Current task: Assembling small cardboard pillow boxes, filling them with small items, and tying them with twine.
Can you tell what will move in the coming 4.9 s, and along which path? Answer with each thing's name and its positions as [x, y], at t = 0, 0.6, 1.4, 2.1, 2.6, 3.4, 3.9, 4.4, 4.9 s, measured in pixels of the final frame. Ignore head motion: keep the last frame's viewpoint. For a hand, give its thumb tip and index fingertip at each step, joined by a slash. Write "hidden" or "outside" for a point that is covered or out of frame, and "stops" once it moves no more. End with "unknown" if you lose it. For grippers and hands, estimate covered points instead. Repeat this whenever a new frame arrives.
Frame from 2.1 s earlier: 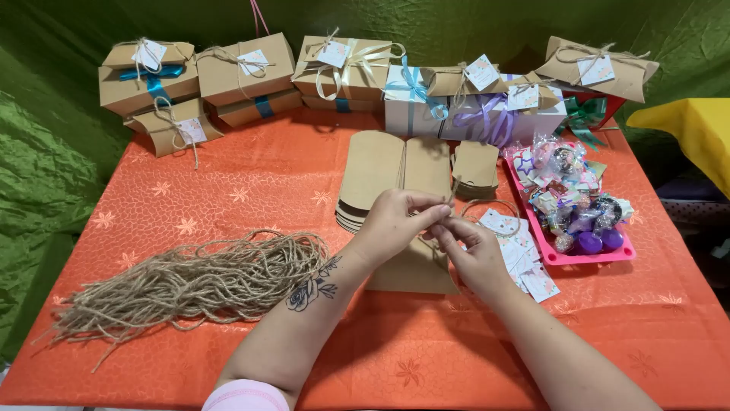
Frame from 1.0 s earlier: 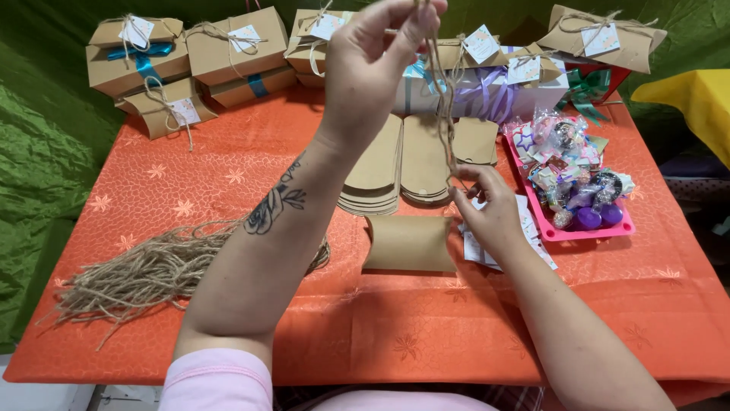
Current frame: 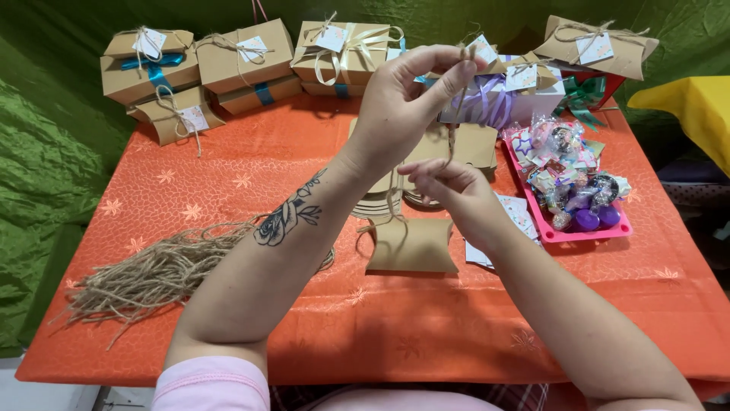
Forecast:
kraft cardboard pillow box: [412, 245] [412, 245] [412, 245] [402, 250] [402, 255] [395, 234] stops
strand of jute twine: [424, 177] [450, 149] [423, 164] [428, 170] [433, 175] [453, 185] [454, 183] [439, 224] [463, 199]
left hand: [471, 67]/[484, 64] [406, 88]/[412, 88] [430, 98]/[438, 93] [436, 107]/[439, 103] [436, 113]/[440, 108] [511, 132]/[522, 124] [495, 119]/[505, 124] [524, 172]/[535, 178] [508, 161]/[521, 159]
right hand: [418, 176]/[415, 186] [466, 176]/[465, 174] [448, 267]/[450, 218] [424, 275]/[419, 230] [434, 293]/[430, 241] [415, 249]/[404, 208] [428, 264]/[423, 196] [427, 255]/[420, 200] [426, 259]/[424, 213]

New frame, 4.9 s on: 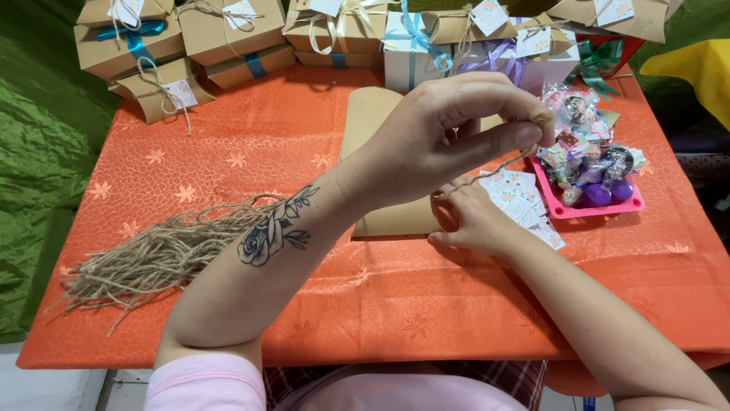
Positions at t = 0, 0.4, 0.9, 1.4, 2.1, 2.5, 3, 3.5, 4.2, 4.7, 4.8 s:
kraft cardboard pillow box: [397, 217] [397, 212] [397, 217] [409, 218] [409, 218] [409, 218] [409, 218] [409, 218] [409, 218] [415, 225] [416, 226]
strand of jute twine: [480, 177] [468, 173] [462, 173] [446, 160] [418, 196] [412, 203] [420, 197] [422, 202] stops
left hand: [533, 134]/[547, 131] [522, 114]/[536, 106] [530, 69]/[558, 55] [452, 26]/[475, 26] [299, 150]/[305, 154] [308, 207]/[290, 192] [393, 211]/[404, 184] [398, 204]/[394, 204] [400, 204]/[401, 200] stops
right hand: [431, 239]/[428, 191] [431, 239]/[424, 185] [433, 246]/[424, 191] [446, 211]/[460, 220] [494, 149]/[471, 155] [499, 152]/[480, 152] [500, 154]/[480, 148] [467, 164]/[467, 174] [425, 218]/[437, 217] [444, 196]/[442, 202] [445, 196]/[443, 197]

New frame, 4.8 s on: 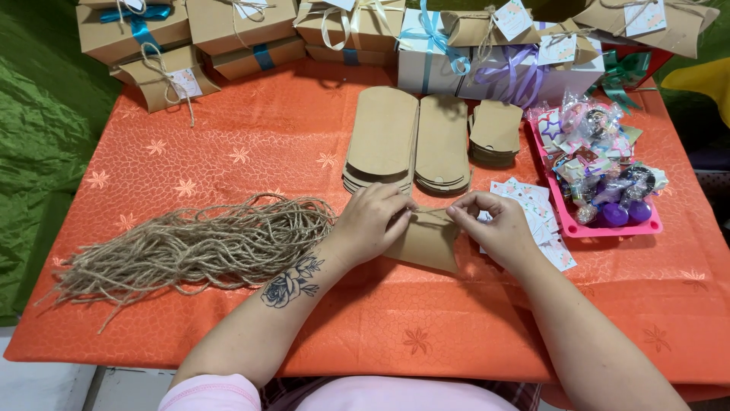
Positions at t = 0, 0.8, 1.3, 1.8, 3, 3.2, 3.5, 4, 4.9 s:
kraft cardboard pillow box: [422, 239] [414, 236] [415, 234] [409, 229] [421, 233] stops
strand of jute twine: [429, 216] [420, 228] [420, 224] [410, 222] [438, 204] [434, 213] [428, 215] [428, 215] [434, 221]
left hand: [409, 214]/[412, 209] [387, 200]/[394, 194] [374, 213]/[372, 218] [352, 214]/[348, 215] [436, 234]/[450, 227] [428, 219]/[431, 207] [421, 215]/[422, 206] [421, 210]/[428, 200] [431, 225]/[435, 222]
right hand: [454, 208]/[452, 210] [471, 227]/[462, 217] [484, 227]/[484, 239] [485, 225]/[468, 218] [532, 193]/[521, 190] [516, 231]/[524, 215] [517, 219]/[516, 224] [518, 210]/[518, 208] [442, 219]/[437, 214]

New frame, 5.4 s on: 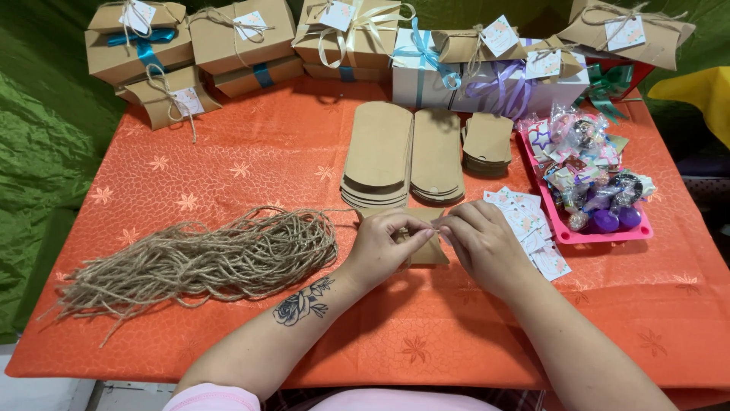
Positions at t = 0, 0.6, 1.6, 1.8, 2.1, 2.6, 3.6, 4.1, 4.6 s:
strand of jute twine: [431, 228] [418, 230] [404, 224] [405, 224] [404, 224] [405, 225] [415, 229] [415, 230] [437, 225]
small white gift tag: [443, 232] [436, 231] [438, 219] [435, 223] [434, 225] [431, 231] [431, 241] [433, 243] [438, 234]
left hand: [428, 229]/[432, 225] [428, 241]/[428, 212] [425, 227]/[426, 213] [421, 220]/[427, 208] [423, 224]/[424, 213] [422, 226]/[424, 221] [427, 229]/[429, 223] [430, 234]/[430, 225] [417, 226]/[416, 223]
right hand: [440, 225]/[439, 227] [434, 227]/[436, 226] [447, 222]/[450, 204] [441, 225]/[443, 210] [439, 228]/[441, 209] [432, 233]/[435, 214] [435, 231]/[436, 216] [437, 234]/[435, 220] [477, 226]/[473, 220]

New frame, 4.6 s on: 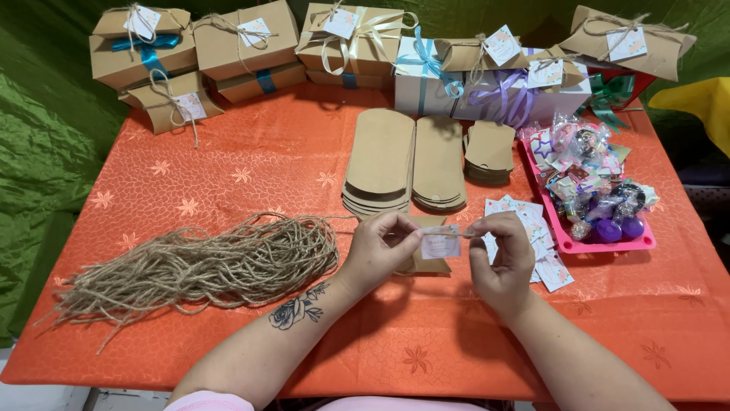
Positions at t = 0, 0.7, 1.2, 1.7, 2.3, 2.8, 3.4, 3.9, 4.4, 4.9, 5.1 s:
kraft cardboard pillow box: [422, 258] [422, 258] [422, 258] [422, 258] [422, 258] [422, 258] [422, 258] [422, 258] [422, 258] [422, 258] [400, 250]
strand of jute twine: [439, 234] [440, 220] [444, 224] [443, 239] [447, 244] [442, 231] [451, 224] [452, 219] [411, 228] [404, 229] [404, 224]
small white gift tag: [440, 243] [440, 230] [438, 240] [444, 234] [448, 248] [440, 239] [443, 237] [427, 238] stops
left hand: [420, 234]/[418, 231] [425, 243]/[423, 235] [434, 241]/[438, 234] [428, 232]/[434, 223] [449, 267]/[423, 252] [435, 242]/[422, 243] [433, 245]/[420, 247] [417, 239]/[404, 242] [376, 220]/[375, 216] [374, 233]/[373, 229] [377, 229]/[373, 227]
right hand: [480, 235]/[476, 229] [456, 240]/[468, 221] [446, 231]/[443, 228] [454, 228]/[450, 223] [447, 241]/[451, 226] [446, 241]/[446, 219] [473, 212]/[477, 212] [517, 210]/[516, 211] [495, 208]/[483, 202] [445, 232]/[444, 226] [446, 234]/[443, 228]

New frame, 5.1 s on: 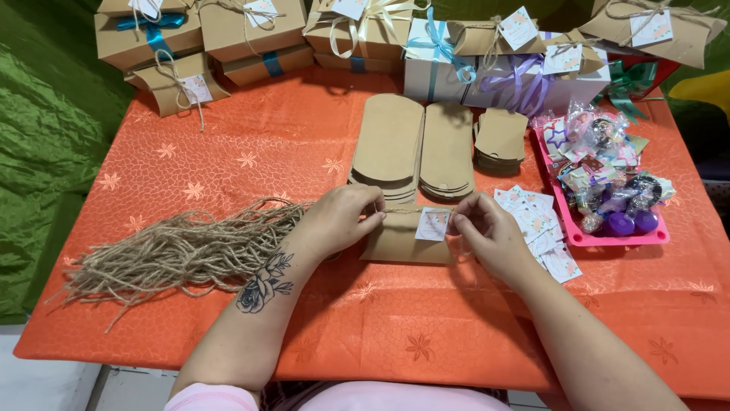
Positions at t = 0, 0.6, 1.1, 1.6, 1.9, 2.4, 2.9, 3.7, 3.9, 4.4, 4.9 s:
strand of jute twine: [409, 212] [408, 221] [409, 219] [414, 220] [416, 223] stops
small white gift tag: [432, 224] [438, 234] [442, 235] [444, 234] [448, 235] [443, 237] [436, 239] stops
left hand: [382, 217]/[378, 214] [373, 216]/[367, 216] [377, 220]/[376, 220] [387, 221]/[386, 218] [391, 222]/[390, 219] [398, 223]/[395, 219] [395, 221]/[392, 219] [401, 223]/[396, 219] [402, 224]/[397, 221] [401, 224]/[404, 210] [401, 218]/[411, 218]

